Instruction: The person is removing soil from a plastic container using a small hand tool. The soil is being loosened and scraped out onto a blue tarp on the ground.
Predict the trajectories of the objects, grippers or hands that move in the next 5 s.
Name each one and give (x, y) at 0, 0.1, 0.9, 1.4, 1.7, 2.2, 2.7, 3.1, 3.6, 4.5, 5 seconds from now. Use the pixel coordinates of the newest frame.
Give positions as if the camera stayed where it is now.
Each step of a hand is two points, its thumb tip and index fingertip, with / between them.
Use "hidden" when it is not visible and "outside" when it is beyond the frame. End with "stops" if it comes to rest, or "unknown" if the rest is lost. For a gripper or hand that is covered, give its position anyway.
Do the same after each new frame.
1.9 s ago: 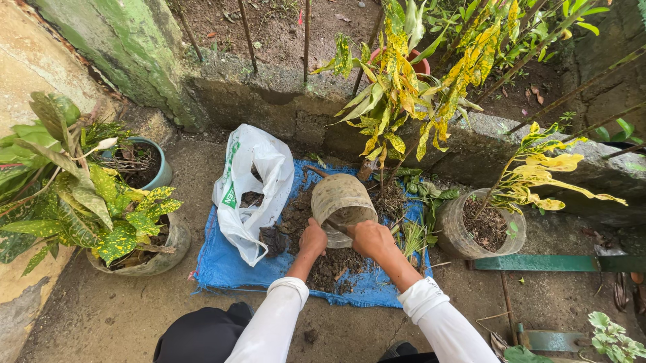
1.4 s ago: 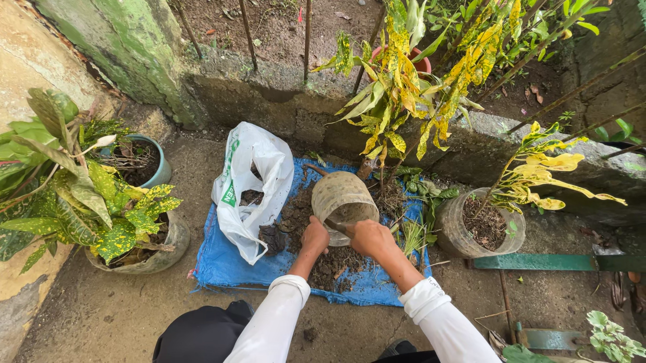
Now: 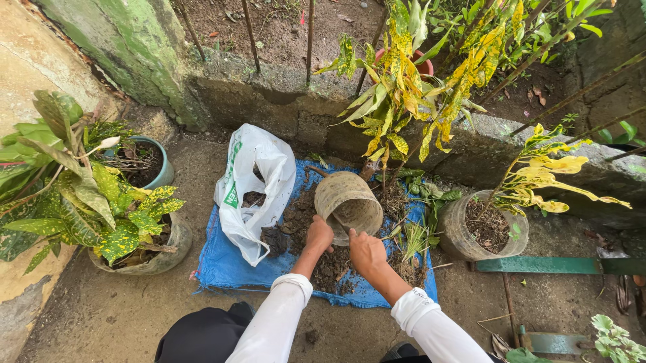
dirty clear plastic container: (347, 207) (348, 206) (351, 206) (349, 206) (350, 202) (352, 182) (354, 188) (333, 184) (346, 201) (345, 204) (351, 207)
rusty knife: (343, 226) (339, 229) (347, 227) (339, 230) (350, 225) (378, 225) (376, 222) (365, 225) (361, 209) (347, 220) (350, 226)
left hand: (324, 227)/(320, 224) (324, 226)/(321, 223) (324, 223)/(322, 222) (325, 226)/(319, 222) (326, 221)/(318, 209) (319, 203)/(314, 178) (322, 206)/(321, 180) (314, 203)/(299, 187) (322, 210)/(312, 196) (321, 223)/(309, 198) (326, 226)/(320, 196)
right hand: (357, 243)/(353, 228) (355, 243)/(350, 229) (368, 239)/(360, 236) (354, 244)/(351, 231) (360, 237)/(358, 227) (386, 232)/(398, 241) (376, 230)/(383, 233) (376, 233)/(385, 237) (374, 224)/(377, 217) (364, 237)/(360, 234) (371, 236)/(353, 228)

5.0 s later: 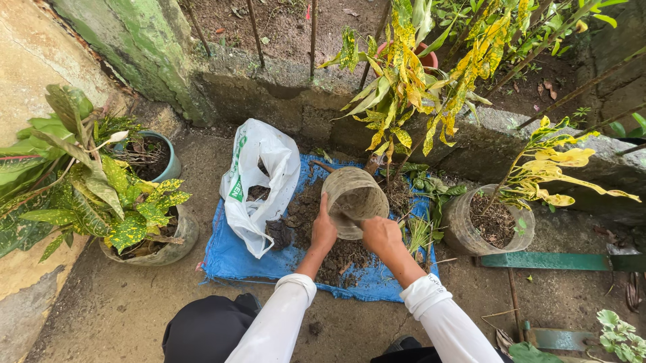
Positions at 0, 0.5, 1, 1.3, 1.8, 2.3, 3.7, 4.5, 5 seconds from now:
rusty knife: (352, 220) (344, 218) (348, 219) (348, 220) (356, 222) (342, 226) (345, 219) (346, 219) (339, 224)
right hand: (373, 230)/(356, 222) (355, 229)/(354, 221) (359, 231)/(357, 222) (357, 229)/(358, 222) (370, 229)/(365, 225) (354, 244)/(355, 235) (357, 237)/(356, 227) (358, 235)/(359, 229) (358, 239)/(356, 233)

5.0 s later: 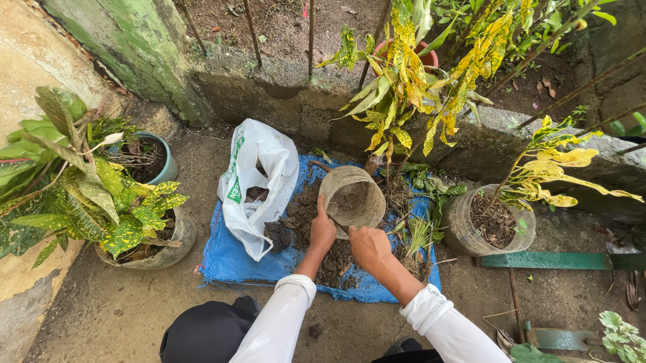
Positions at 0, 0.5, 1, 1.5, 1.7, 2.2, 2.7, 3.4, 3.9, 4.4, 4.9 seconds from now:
rusty knife: (340, 224) (338, 226) (340, 219) (338, 221) (341, 216) (342, 225) (337, 222) (342, 216) (345, 217) (348, 215) (354, 218)
right hand: (359, 239)/(357, 233) (351, 240)/(350, 229) (355, 238)/(352, 225) (351, 236)/(350, 226) (354, 234)/(352, 223) (356, 238)/(355, 232) (352, 239)/(349, 225) (349, 231)/(350, 220) (353, 229)/(353, 218) (356, 229)/(356, 215) (366, 230)/(364, 222)

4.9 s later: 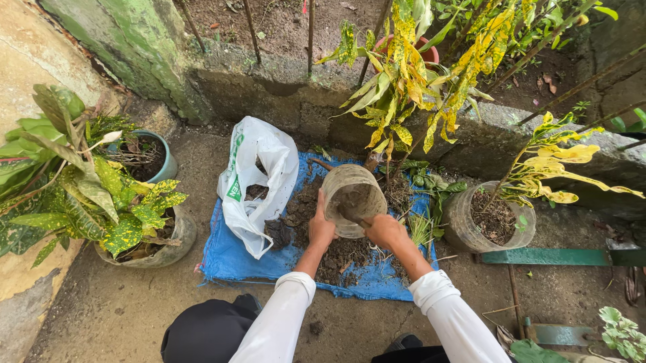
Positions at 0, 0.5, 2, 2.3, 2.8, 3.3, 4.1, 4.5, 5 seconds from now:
dirty clear plastic container: (354, 200) (353, 196) (351, 204) (347, 196) (359, 178) (360, 178) (354, 199) (362, 210) (357, 206)
rusty knife: (354, 217) (346, 220) (350, 222) (354, 216) (378, 222) (390, 215) (407, 221) (381, 224) (355, 224)
left hand: (330, 222)/(319, 194) (332, 221)/(319, 202) (324, 228)/(313, 204) (324, 224)/(311, 195) (321, 206)/(339, 180) (322, 208)/(343, 181) (329, 212)/(323, 190) (332, 212)/(331, 184) (329, 218)/(321, 193)
right hand: (366, 229)/(364, 222) (370, 232)/(363, 226) (370, 232)/(359, 222) (369, 227)/(364, 219) (388, 224)/(411, 239) (389, 221)/(395, 218) (424, 226)/(424, 224) (403, 226)/(397, 227) (376, 233)/(370, 230)

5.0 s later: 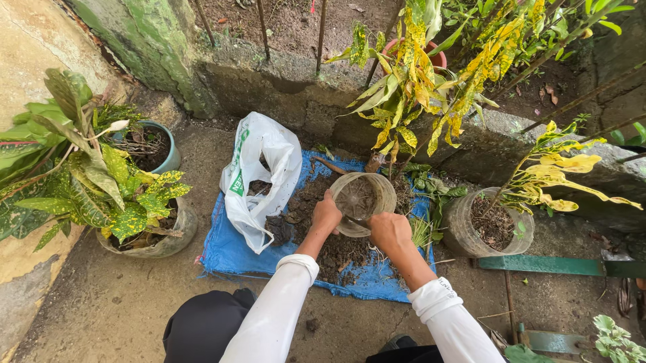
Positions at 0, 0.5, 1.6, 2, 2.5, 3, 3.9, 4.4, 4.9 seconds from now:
rusty knife: (358, 221) (352, 218) (351, 223) (355, 225) (361, 226) (374, 218) (368, 210) (358, 209) (357, 223)
left hand: (333, 214)/(326, 189) (334, 212)/(325, 193) (334, 211)/(336, 185) (323, 209)/(331, 188) (346, 198)/(337, 174) (334, 219)/(321, 193) (333, 218)/(320, 189) (335, 217)/(319, 192) (338, 211)/(325, 195)
right hand: (380, 231)/(373, 228) (369, 231)/(367, 231) (361, 239)/(362, 235) (344, 256)/(344, 238) (386, 234)/(383, 233) (393, 226)/(381, 217) (380, 224)/(381, 226) (371, 229)/(372, 225) (375, 233)/(370, 227)

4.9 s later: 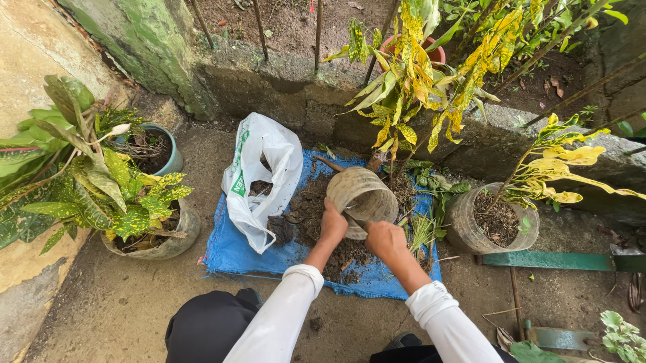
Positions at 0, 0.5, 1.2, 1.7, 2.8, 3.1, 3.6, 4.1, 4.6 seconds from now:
dirty clear plastic container: (361, 202) (342, 196) (345, 214) (319, 199) (319, 198) (320, 198) (328, 197) stops
rusty knife: (357, 222) (385, 224) (370, 193) (359, 205) (351, 210) (356, 209) (358, 211) (350, 213) (351, 221)
left hand: (338, 211)/(325, 196) (313, 189)/(320, 170) (351, 203)/(346, 206) (329, 190)/(327, 184) (329, 187)/(321, 184) (332, 190)/(331, 186) (339, 199)/(336, 196) (336, 203)/(330, 197) (331, 198)/(323, 184)
right hand: (375, 232)/(370, 226) (411, 231)/(413, 231) (388, 212)/(389, 203) (371, 228)/(377, 223) (360, 240)/(366, 220) (362, 240)/(367, 227) (360, 232)/(366, 224) (356, 232)/(359, 225) (360, 242)/(362, 235)

